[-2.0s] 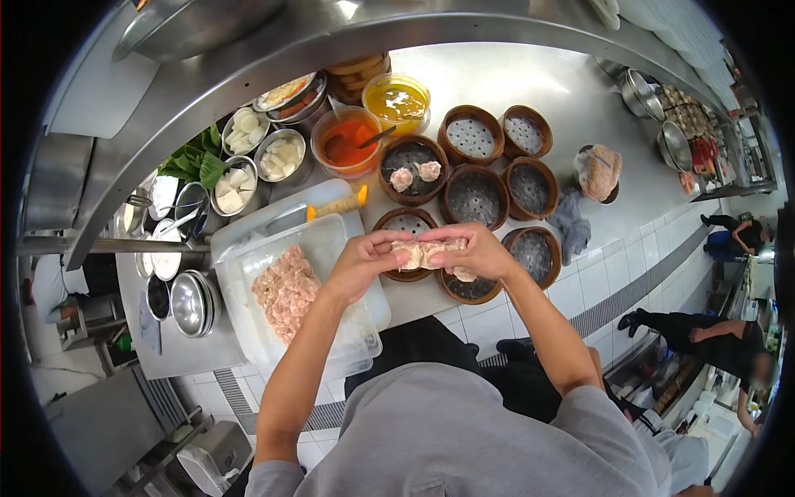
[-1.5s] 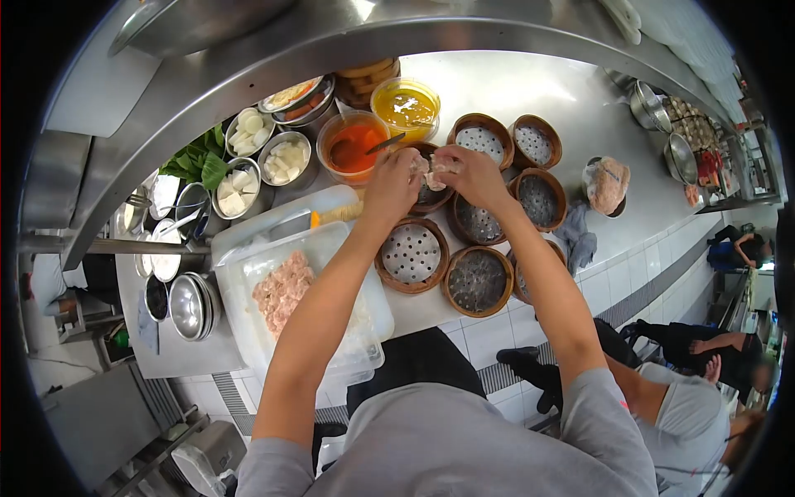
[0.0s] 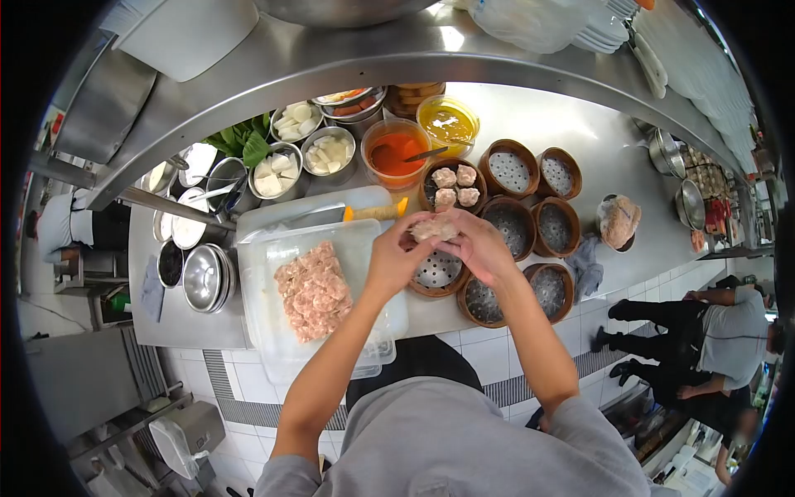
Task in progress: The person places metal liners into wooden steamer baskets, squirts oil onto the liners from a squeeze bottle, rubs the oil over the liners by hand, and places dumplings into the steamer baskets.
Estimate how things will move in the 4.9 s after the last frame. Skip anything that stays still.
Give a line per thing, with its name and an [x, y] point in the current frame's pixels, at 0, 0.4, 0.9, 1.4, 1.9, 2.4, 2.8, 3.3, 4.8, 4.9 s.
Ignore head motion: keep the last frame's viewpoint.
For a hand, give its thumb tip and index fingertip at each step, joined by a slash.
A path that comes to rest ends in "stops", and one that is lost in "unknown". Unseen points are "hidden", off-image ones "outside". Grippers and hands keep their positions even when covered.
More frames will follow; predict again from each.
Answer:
pink meat dumpling: [424, 231] [423, 254] [450, 262] [436, 253] [425, 245] stops
pink meat dumpling: [445, 230] [443, 256] [472, 271] [460, 260] [450, 252] stops
pink meat dumpling: hidden hidden hidden hidden hidden hidden [354, 277] [351, 278] [363, 283] [368, 286]
left hand: [437, 240]/[427, 215] [434, 262]/[433, 241] [455, 259]/[461, 247] [428, 258]/[435, 241] [335, 309]/[307, 274] [344, 299]/[318, 262] [314, 257]/[332, 271] [308, 250]/[326, 279] [330, 270]/[324, 247] [355, 285]/[354, 255]
right hand: [454, 210]/[441, 209] [447, 267]/[442, 245] [478, 279]/[471, 257] [452, 266]/[449, 244] [377, 301]/[377, 272] [345, 252]/[345, 261] [356, 249]/[357, 259] [353, 244]/[353, 259] [358, 298]/[366, 281] [352, 300]/[359, 279]

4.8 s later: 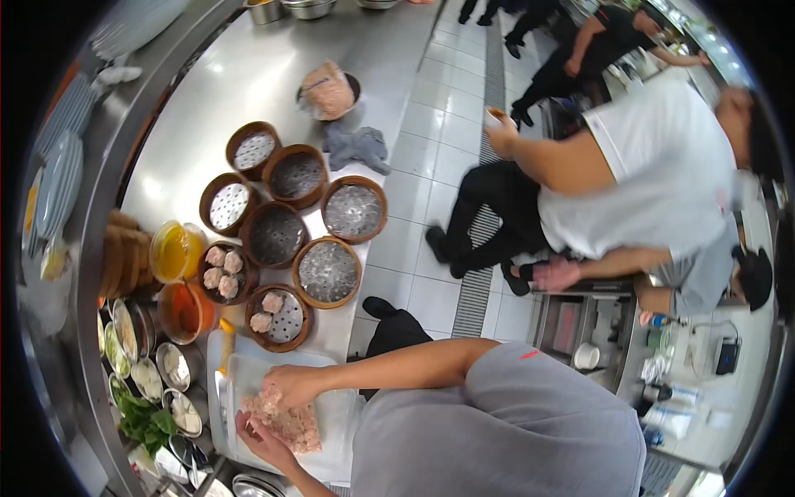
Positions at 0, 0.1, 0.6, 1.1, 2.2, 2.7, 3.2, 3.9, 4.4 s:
pink meat dumpling: [265, 405] [267, 404] [271, 401] [276, 374] [277, 334] stops
pink meat dumpling: [272, 394] [273, 393] [286, 389] [287, 359] [285, 319] stops
left hand: [253, 416]/[238, 410] [262, 409]/[244, 396] [276, 407]/[258, 386] [286, 375]/[266, 364] [290, 422]/[259, 439] [266, 414]/[245, 413] [226, 426]/[253, 408] [225, 430]/[246, 414] [237, 438]/[253, 420]
right hand: [281, 404]/[272, 389] [280, 412]/[269, 394] [284, 409]/[269, 388] [291, 360]/[273, 347] [277, 414]/[266, 401] [234, 386]/[251, 389] [222, 411]/[243, 402] [231, 422]/[237, 409] [230, 427]/[242, 418]

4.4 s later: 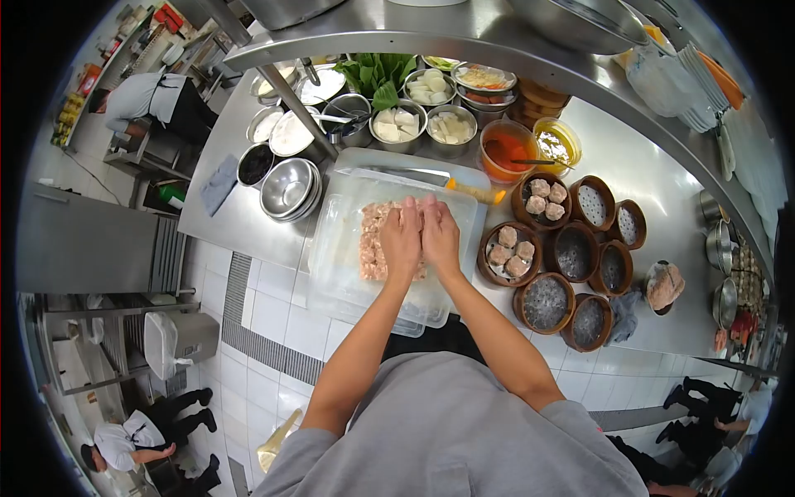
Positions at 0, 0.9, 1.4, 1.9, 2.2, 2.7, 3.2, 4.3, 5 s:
pink meat dumpling: hidden [430, 234] [439, 238] [450, 247] [491, 265] [540, 292] hidden [547, 288] [547, 288]
pink meat dumpling: hidden [432, 213] [443, 218] [468, 246] [512, 274] [572, 305] [560, 297] stops
pink meat dumpling: hidden hidden hidden hidden hidden hidden hidden [428, 259] [533, 292]
pink meat dumpling: hidden hidden hidden hidden hidden hidden hidden [445, 260] [538, 306]
left hand: [407, 197]/[416, 216] [401, 188]/[417, 216] [372, 196]/[394, 215] [452, 245]/[454, 223] [497, 279]/[502, 253] [546, 301]/[552, 279] [545, 299]/[564, 280] [434, 264]/[434, 248] [526, 309]/[532, 275]
right hand: [427, 195]/[423, 206] [441, 184]/[428, 201] [449, 199]/[437, 209] [458, 259]/[454, 233] [506, 289]/[508, 258] [560, 313]/[570, 292] [554, 306]/[567, 286] [440, 274]/[437, 253] [548, 291]/[534, 276]

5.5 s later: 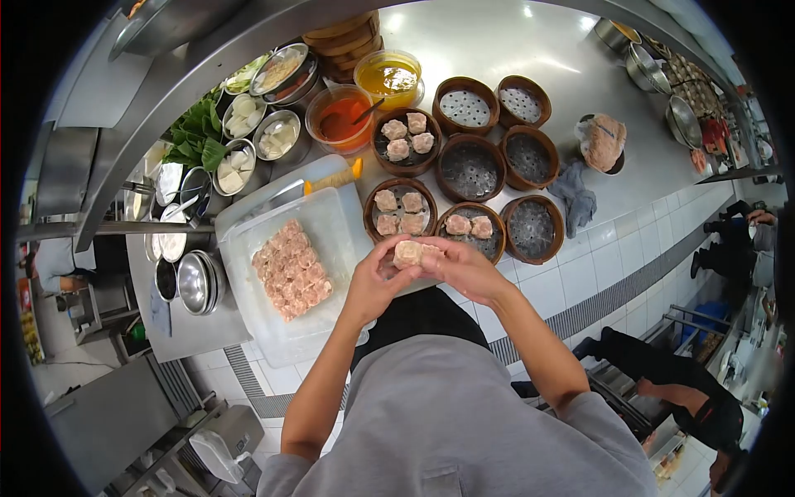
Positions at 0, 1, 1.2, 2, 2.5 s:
pink meat dumpling: [407, 253] [415, 268] [425, 254] [448, 258] [461, 252]
pink meat dumpling: [429, 255] [441, 263] [450, 253] [495, 263] [481, 254]
left hand: [418, 269]/[408, 236] [410, 275]/[417, 249] [431, 265]/[425, 241] [453, 262]/[448, 243] [461, 252]/[461, 236]
right hand: [426, 249]/[411, 243] [436, 272]/[426, 250] [442, 265]/[442, 243] [489, 264]/[492, 249] [480, 258]/[483, 240]

